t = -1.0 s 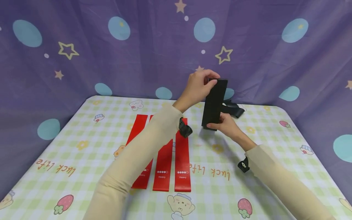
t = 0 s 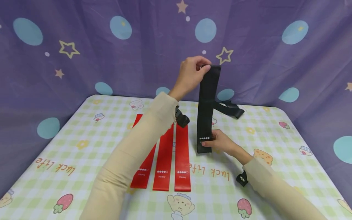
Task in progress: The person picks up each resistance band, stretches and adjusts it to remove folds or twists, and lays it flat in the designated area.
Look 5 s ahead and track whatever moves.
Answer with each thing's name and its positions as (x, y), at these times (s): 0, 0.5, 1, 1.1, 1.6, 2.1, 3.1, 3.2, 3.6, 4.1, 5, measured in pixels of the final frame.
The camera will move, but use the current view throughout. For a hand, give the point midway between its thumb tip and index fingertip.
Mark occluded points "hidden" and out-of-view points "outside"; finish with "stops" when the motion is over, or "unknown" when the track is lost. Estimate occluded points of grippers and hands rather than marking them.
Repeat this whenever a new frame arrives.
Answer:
black resistance band: (206, 110) (203, 119) (203, 130) (203, 132) (202, 142) (201, 147) (200, 151) stops
left hand: (207, 65) (201, 72) (201, 83) (201, 85) (198, 97) (196, 106) (190, 114) (189, 114) (190, 114) (193, 115) (206, 121)
right hand: (199, 143) (199, 157) (199, 169) (199, 171) (199, 178) (199, 181) (204, 185) (206, 185) (212, 177) (216, 151) (230, 116)

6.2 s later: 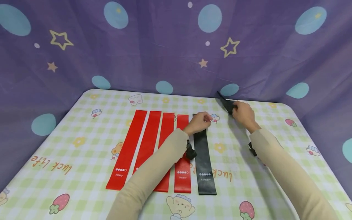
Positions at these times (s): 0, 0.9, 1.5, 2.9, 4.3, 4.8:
black resistance band: (227, 105) (227, 116) (225, 121) (216, 124) (205, 133) (207, 130)
left hand: (207, 121) (210, 118) (214, 112) (207, 98) (184, 96) (175, 100)
right hand: (231, 106) (228, 107) (220, 109) (207, 134) (214, 161) (230, 145)

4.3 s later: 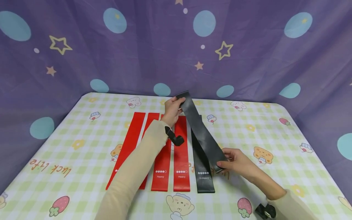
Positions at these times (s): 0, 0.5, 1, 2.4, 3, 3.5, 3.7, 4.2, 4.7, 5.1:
black resistance band: (202, 133) (204, 130) (206, 124) (205, 116) (202, 124) (205, 131) (206, 133) (211, 139) (216, 147) (218, 150)
left hand: (181, 97) (173, 102) (167, 104) (162, 111) (165, 107) (171, 103) (176, 102) (188, 103) (201, 109) (205, 113)
right hand: (211, 160) (226, 144) (236, 129) (236, 119) (234, 131) (232, 147) (230, 155) (231, 171) (234, 187) (234, 190)

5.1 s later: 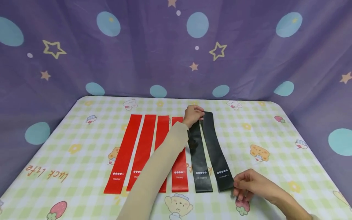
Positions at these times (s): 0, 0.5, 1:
left hand: (201, 113) (200, 114) (194, 110)
right hand: (231, 189) (229, 190) (231, 177)

